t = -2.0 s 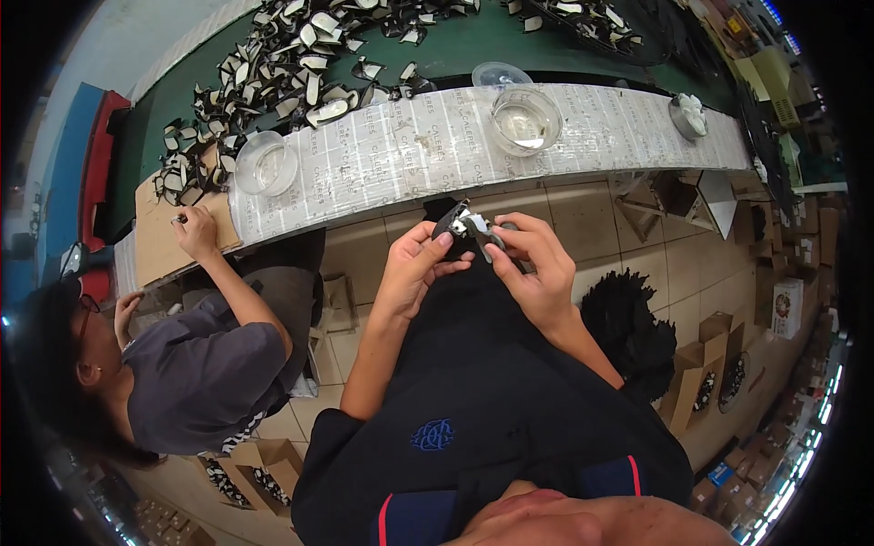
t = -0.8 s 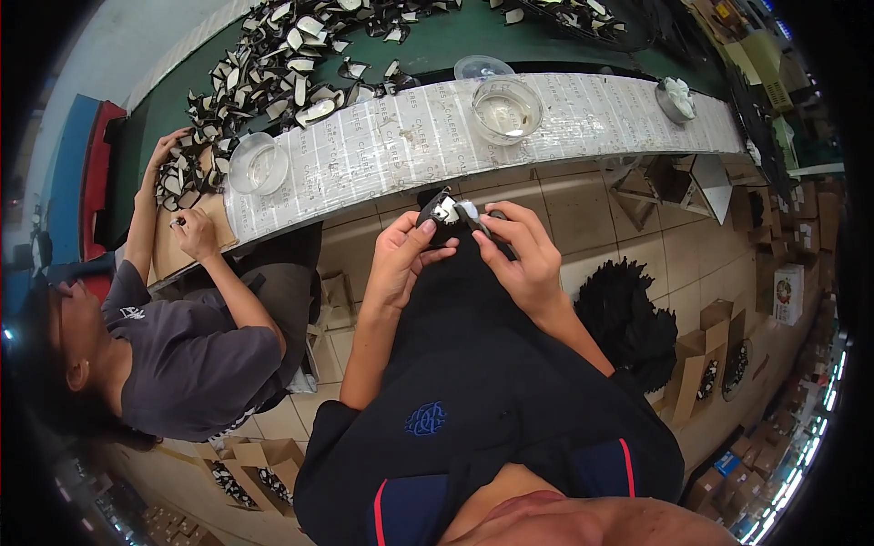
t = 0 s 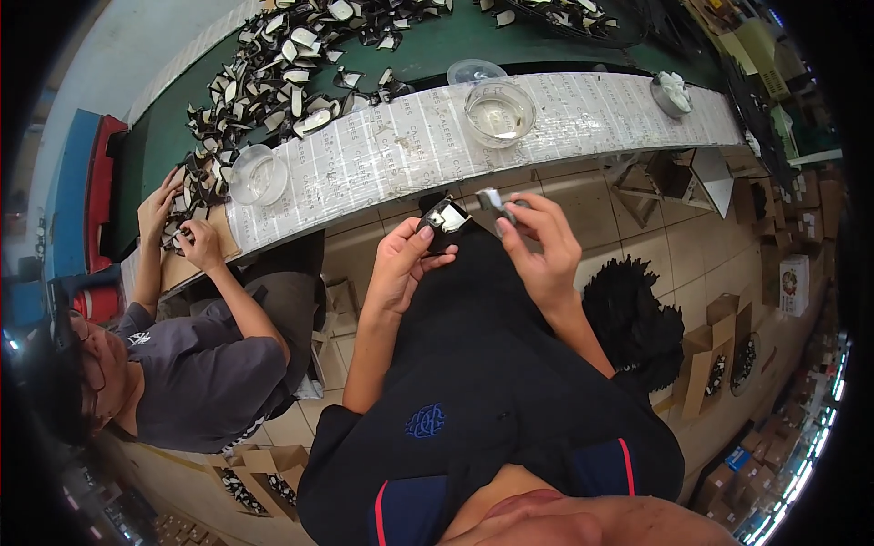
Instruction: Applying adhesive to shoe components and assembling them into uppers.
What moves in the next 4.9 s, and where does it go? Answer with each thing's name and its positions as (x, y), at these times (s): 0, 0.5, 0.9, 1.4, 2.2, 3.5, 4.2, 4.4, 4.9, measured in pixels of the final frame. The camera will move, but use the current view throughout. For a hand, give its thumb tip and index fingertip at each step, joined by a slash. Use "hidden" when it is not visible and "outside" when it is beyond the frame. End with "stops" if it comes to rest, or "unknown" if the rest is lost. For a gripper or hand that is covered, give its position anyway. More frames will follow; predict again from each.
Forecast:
small grey applicator tool with white pad: (493, 202) (544, 164) (554, 111) (554, 110) (557, 112) (466, 209) (451, 223) (452, 226) (460, 222)
black and white shoe heel: (445, 218) (395, 277) (429, 160) outside hidden hidden hidden hidden hidden
black and white shoe heel: hidden hidden hidden hidden (336, 72) (438, 214) (435, 219) (436, 220) (440, 224)
left hand: (426, 229)/(437, 225) (391, 275)/(416, 253) (410, 161)/(422, 158) outside (336, 75)/(339, 82) (426, 220)/(438, 214) (432, 228)/(436, 215) stops
right hand: (503, 225)/(511, 207) (563, 168)/(566, 156) (567, 108)/(566, 108) (566, 109)/(567, 110) (570, 109)/(568, 110) (478, 232)/(482, 220) (460, 245)/(464, 233) (464, 244)/(468, 232) (475, 240)/(478, 228)

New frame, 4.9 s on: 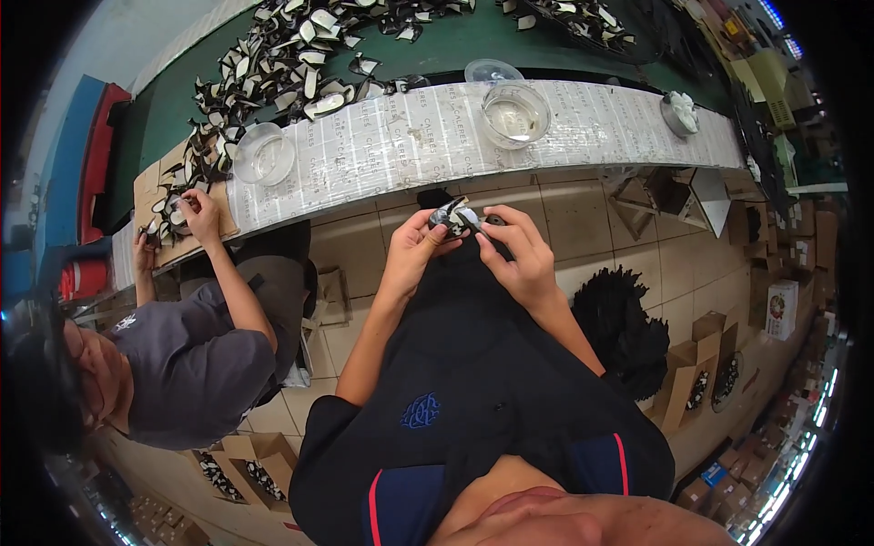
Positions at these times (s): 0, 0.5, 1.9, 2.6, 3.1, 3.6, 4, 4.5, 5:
small grey applicator tool with white pad: (472, 218) (473, 215) (468, 214) (495, 204) (471, 219) (532, 187) (564, 117) (565, 111) (563, 109)
black and white shoe heel: (449, 218) (455, 219) (451, 212) (453, 211) (453, 223) (456, 223) (483, 272) (519, 297) (499, 253)
left hand: (443, 224)/(450, 212) (451, 226)/(457, 213) (435, 215)/(450, 209) (432, 215)/(451, 210) (442, 225)/(454, 216) (434, 228)/(455, 212) (446, 266)/(485, 245) (498, 314)/(511, 270) (458, 245)/(502, 234)
right hand: (485, 238)/(491, 226) (480, 240)/(485, 226) (475, 236)/(483, 222) (505, 219)/(515, 208) (477, 243)/(484, 228) (553, 192)/(555, 182) (583, 116)/(579, 115) (581, 110)/(579, 111) (580, 108)/(578, 109)

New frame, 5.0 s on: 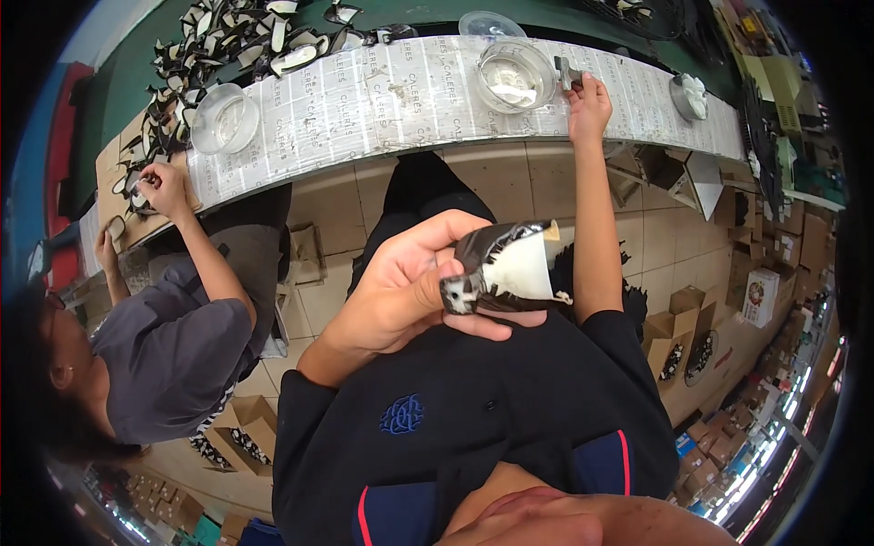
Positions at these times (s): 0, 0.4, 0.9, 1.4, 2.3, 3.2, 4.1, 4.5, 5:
small grey applicator tool with white pad: (567, 74) (567, 75) (569, 75) (560, 74) (543, 75) (549, 71) (554, 76) (552, 71) (556, 69)
black and white shoe heel: (503, 269) (492, 249) (484, 259) (508, 254) hidden hidden hidden hidden hidden
black and white shoe heel: hidden hidden hidden hidden hidden hidden outside (389, 46) (375, 75)
left hand: (455, 262)/(505, 238) (427, 232)/(485, 226) (420, 238)/(485, 232) (450, 221)/(507, 219) outside outside outside (394, 66)/(389, 27) (372, 83)/(370, 70)
right hand: (587, 76)/(584, 76) (587, 77)/(584, 77) (589, 78)/(585, 78) (582, 75)/(576, 74) (561, 71)/(557, 75) (565, 67)/(560, 71) (568, 67)/(561, 72) stops

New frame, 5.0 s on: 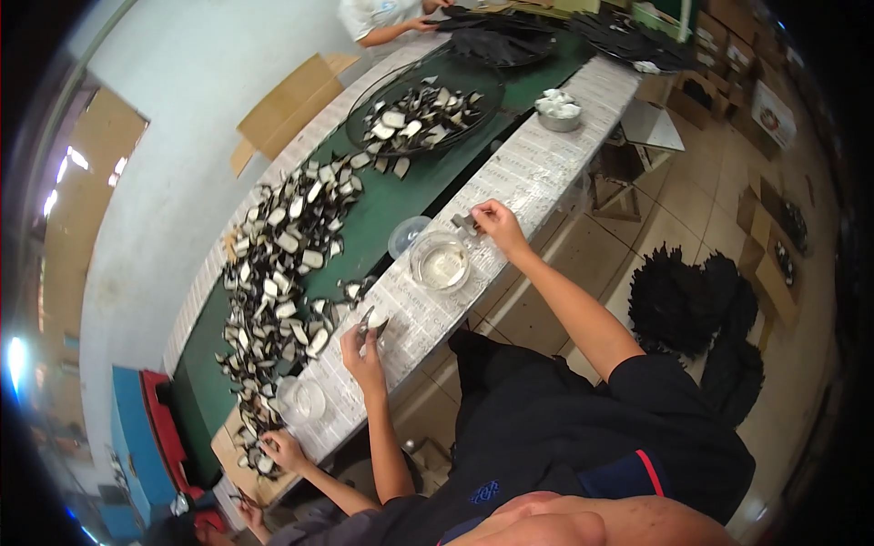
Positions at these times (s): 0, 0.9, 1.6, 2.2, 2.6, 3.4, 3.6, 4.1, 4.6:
small grey applicator tool with white pad: (464, 222) (437, 343) (433, 371) (440, 379) (433, 375) (438, 372) (435, 375) (442, 359) (443, 361)
black and white shoe heel: (370, 328) (425, 356) (430, 368) (432, 375) (434, 374) (432, 374) (434, 374) (434, 375) (432, 385)
left hand: (372, 333)/(365, 326) (422, 370)/(418, 357) (429, 379)/(425, 364) (431, 387)/(428, 373) (434, 387)/(431, 372) (428, 387)/(429, 376) (428, 387)/(430, 376) (424, 391)/(427, 379) (416, 402)/(424, 389)
right hand: (474, 214)/(474, 217) (458, 349)/(450, 338) (454, 384)/(445, 374) (459, 380)/(451, 370) (454, 381)/(444, 372) (453, 379)/(447, 366) (451, 385)/(445, 372) (458, 366)/(453, 355) (461, 365)/(457, 350)

